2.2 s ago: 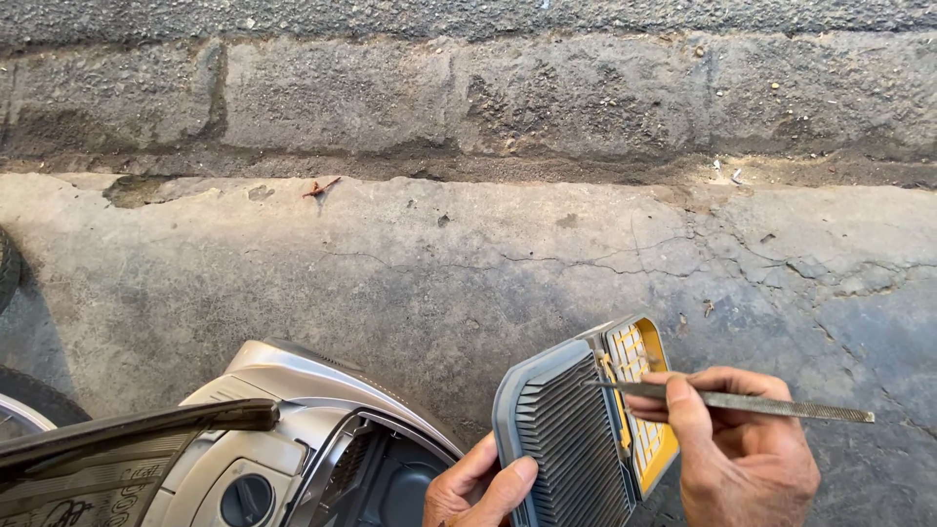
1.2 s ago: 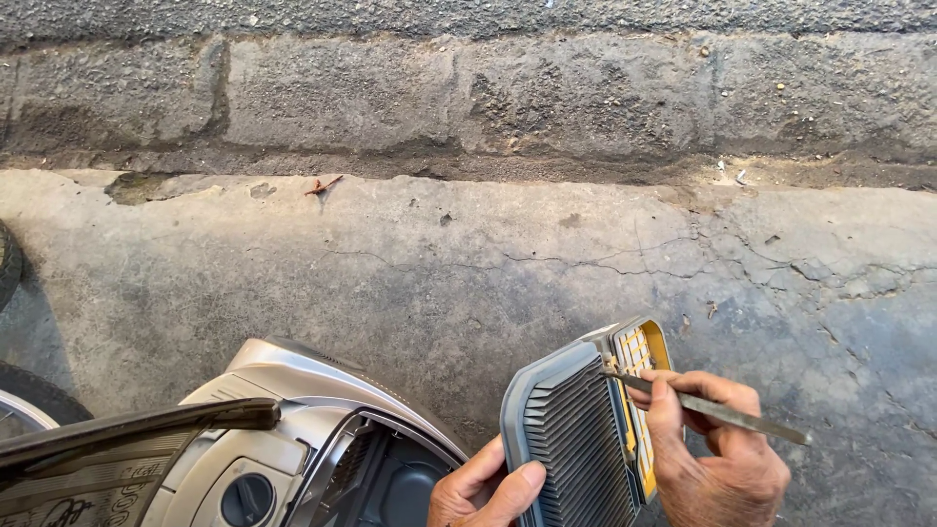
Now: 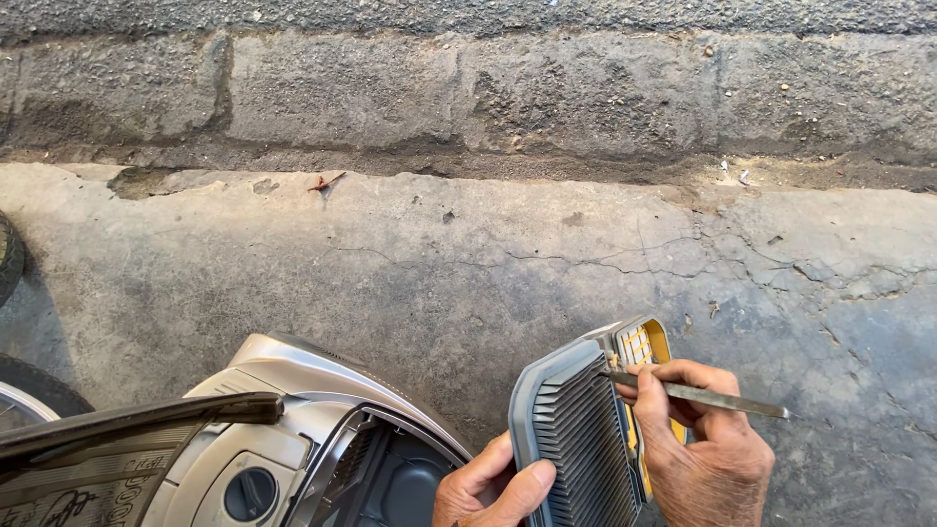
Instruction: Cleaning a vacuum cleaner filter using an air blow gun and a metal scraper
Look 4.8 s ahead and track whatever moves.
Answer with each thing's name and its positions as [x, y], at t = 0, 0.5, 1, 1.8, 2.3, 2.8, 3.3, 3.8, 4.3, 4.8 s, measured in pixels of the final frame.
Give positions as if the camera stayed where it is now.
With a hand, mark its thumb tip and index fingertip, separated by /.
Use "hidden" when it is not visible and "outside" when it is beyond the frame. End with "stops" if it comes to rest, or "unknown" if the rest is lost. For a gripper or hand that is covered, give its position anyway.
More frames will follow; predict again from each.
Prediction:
flat metal scraper file: [693, 394] [688, 406] [732, 388] [690, 380] [734, 412] [692, 417] [719, 413] [696, 390] [718, 401] [703, 393]
left hand: [550, 467]/[551, 417] [553, 467]/[553, 420] [523, 457]/[513, 408] [529, 463]/[520, 414] [528, 457]/[517, 410] [536, 456]/[530, 407] [535, 458]/[530, 409] [536, 461]/[533, 411] stops
right hand: [648, 372]/[651, 376] [661, 377]/[657, 378] [686, 366]/[694, 374] [647, 367]/[656, 369] [682, 383]/[690, 391] [641, 394]/[647, 403] [662, 382]/[668, 393] [656, 378]/[665, 380] [674, 379]/[684, 391] [659, 378]/[672, 381]

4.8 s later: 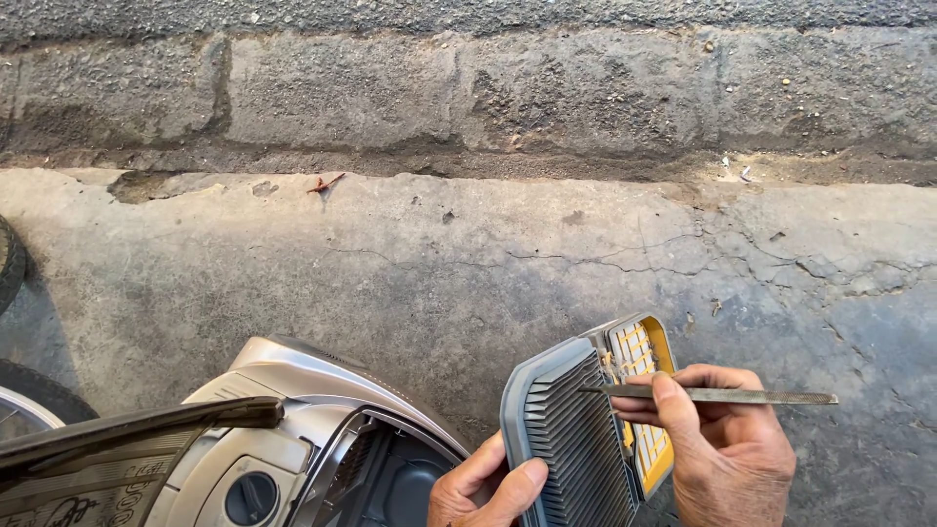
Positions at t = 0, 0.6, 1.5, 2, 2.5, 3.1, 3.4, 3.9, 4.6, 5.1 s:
gray and yellow hinged vacuum filter: [591, 423] [591, 422] [594, 426] [593, 423] [596, 425] [593, 424] [592, 424] [588, 422] [562, 365] [650, 287]
flat metal scraper file: [707, 394] [702, 388] [714, 389] [713, 390] [693, 407] [725, 392] [700, 392] [684, 390] [676, 316] outside
left hand: [542, 466]/[539, 414] [542, 465]/[540, 414] [545, 467]/[543, 417] [545, 466]/[543, 417] [552, 470]/[551, 420] [543, 467]/[545, 420] [545, 466]/[546, 417] [541, 463]/[544, 419] [532, 359]/[535, 310] [716, 391]/[725, 357]
right hand: [662, 378]/[676, 381] [663, 376]/[673, 379] [673, 370]/[682, 377] [666, 370]/[679, 378] [656, 379]/[660, 380] [679, 370]/[692, 376] [653, 371]/[664, 378] [644, 371]/[651, 377] [641, 317]/[647, 305] outside

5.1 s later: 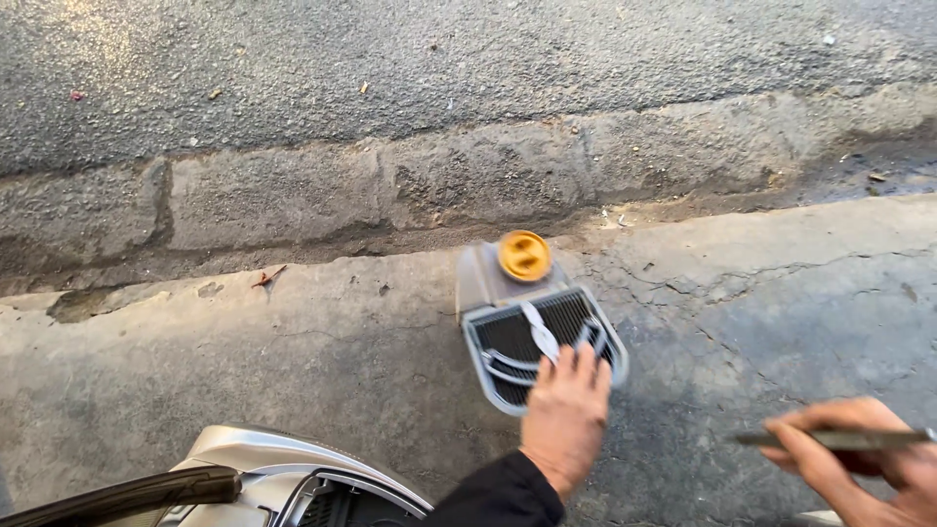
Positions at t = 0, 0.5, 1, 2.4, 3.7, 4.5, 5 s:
gray and yellow hinged vacuum filter: [536, 319] [554, 406] [543, 410] [570, 401] [621, 341] [530, 390] [529, 392]
flat metal scraper file: [834, 439] [829, 496] hidden outside outside outside outside
left hand: [596, 391]/[597, 363] [633, 488]/[625, 464] [581, 516]/[594, 473] [596, 508]/[612, 471] [535, 327]/[543, 322] [429, 435]/[448, 422] [441, 418]/[451, 408]
right hand: [778, 433]/[778, 431] [875, 472]/[875, 460] outside outside outside outside outside

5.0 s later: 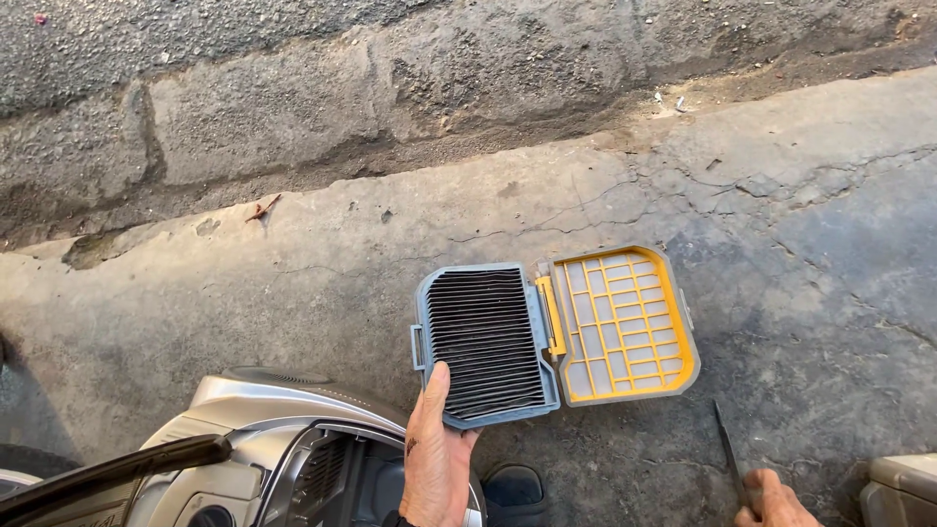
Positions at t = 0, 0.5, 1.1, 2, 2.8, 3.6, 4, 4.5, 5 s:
gray and yellow hinged vacuum filter: [548, 335] [547, 332] [548, 337] [563, 340] [583, 337] [570, 337] [548, 335] stops
left hand: [438, 371]/[454, 355] [437, 371]/[447, 356] [443, 375]/[452, 366] [462, 378]/[470, 364] [479, 377]/[487, 358] [466, 381]/[468, 364] [448, 379]/[450, 366] stops
right hand: [742, 511]/[747, 480] [715, 377]/[713, 368] [670, 344]/[679, 321] [689, 335]/[685, 320] [699, 331]/[681, 325] [683, 332]/[671, 322] [681, 329]/[687, 295] [680, 331]/[687, 297] [676, 339]/[687, 303]

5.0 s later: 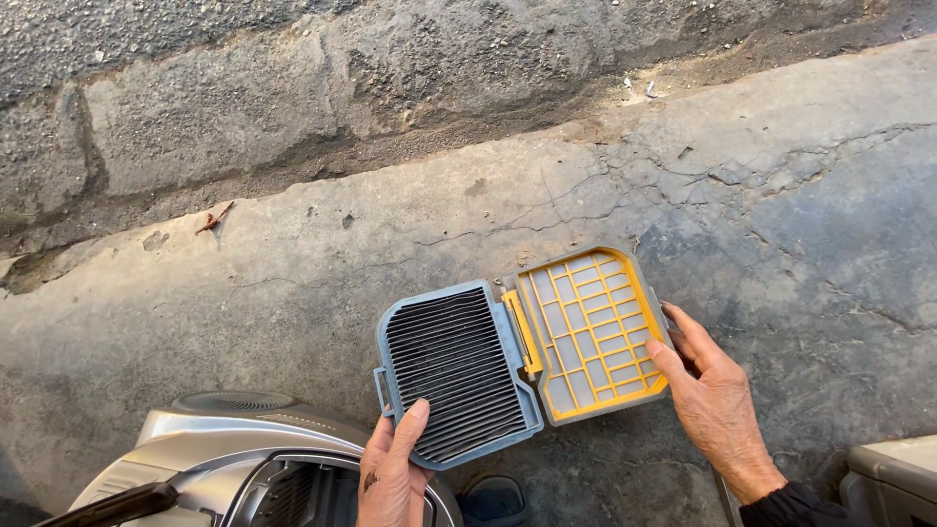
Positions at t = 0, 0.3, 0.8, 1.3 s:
right hand: [652, 348]/[663, 307] [655, 348]/[664, 307] [655, 349]/[664, 307] [670, 329]/[672, 291]

